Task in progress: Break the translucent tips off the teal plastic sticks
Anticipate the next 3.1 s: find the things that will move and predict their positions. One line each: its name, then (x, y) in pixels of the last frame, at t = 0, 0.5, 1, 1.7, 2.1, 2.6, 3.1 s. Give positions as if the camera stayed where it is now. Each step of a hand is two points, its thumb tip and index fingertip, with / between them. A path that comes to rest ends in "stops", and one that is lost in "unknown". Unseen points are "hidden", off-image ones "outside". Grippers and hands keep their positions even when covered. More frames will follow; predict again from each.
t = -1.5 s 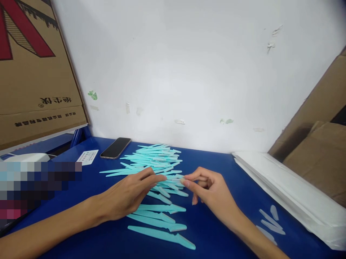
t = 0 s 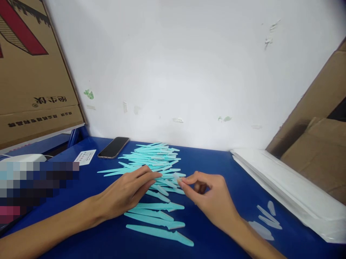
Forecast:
teal plastic stick: (163, 176) (164, 177) (163, 178) (163, 176) (163, 176) (162, 183) (162, 185)
translucent plastic tip: (178, 179) (173, 183) (170, 182) (179, 175) (178, 175) (171, 185) (170, 185)
right hand: (180, 182)/(183, 190) (175, 190)/(172, 197) (176, 187)/(172, 192) (184, 172)/(182, 175) (184, 173)/(182, 176) (175, 184)/(172, 187) (174, 186)/(171, 190)

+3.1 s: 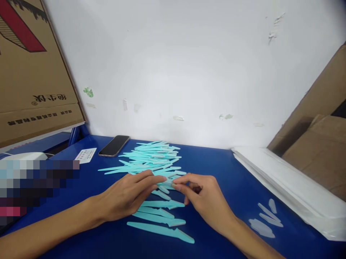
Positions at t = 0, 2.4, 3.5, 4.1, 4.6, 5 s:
teal plastic stick: (163, 183) hidden (158, 173) (158, 183) (161, 176) hidden
translucent plastic tip: (272, 206) hidden (180, 175) (174, 185) (175, 176) hidden
left hand: (152, 186)/(167, 178) (152, 183)/(158, 185) (150, 179)/(156, 180) (149, 185)/(158, 185) (151, 177)/(161, 175) (154, 196)/(155, 198)

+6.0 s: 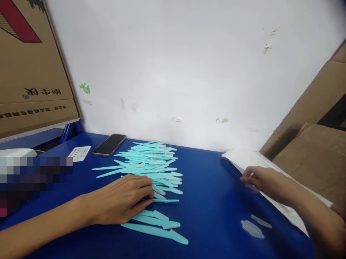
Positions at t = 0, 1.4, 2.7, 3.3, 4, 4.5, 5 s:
teal plastic stick: (155, 200) (158, 179) hidden hidden hidden hidden hidden
teal plastic stick: (148, 214) (148, 214) (148, 214) (150, 202) (154, 186) (154, 182) (157, 194)
translucent plastic tip: (243, 179) (186, 178) hidden hidden hidden hidden hidden
translucent plastic tip: (261, 221) (261, 221) (261, 221) (258, 220) (170, 184) (172, 182) (161, 196)
left hand: (151, 199)/(152, 205) (147, 180)/(153, 180) (148, 211)/(151, 207) (151, 205)/(153, 206) (151, 188)/(151, 192) (151, 184)/(151, 185) (154, 196)/(154, 197)
right hand: (240, 173)/(244, 179) (186, 180)/(183, 179) (211, 170)/(209, 170) (255, 215)/(256, 218) (176, 188)/(167, 187) (179, 188)/(170, 187) (169, 198)/(158, 193)

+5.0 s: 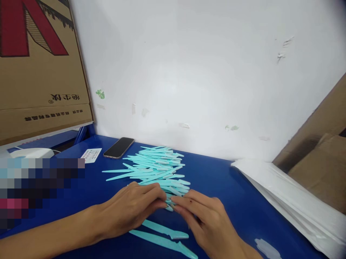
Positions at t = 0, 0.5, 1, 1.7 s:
teal plastic stick: (159, 228) (159, 228) (160, 222) (165, 205)
translucent plastic tip: (268, 248) (268, 248) (268, 248) (237, 218)
left hand: (163, 203)/(163, 205) (156, 190)/(170, 181) (157, 225)/(162, 222) (161, 205)/(164, 207)
right hand: (179, 206)/(167, 200) (199, 179)/(192, 173) (264, 241)/(258, 225) (240, 221)/(246, 228)

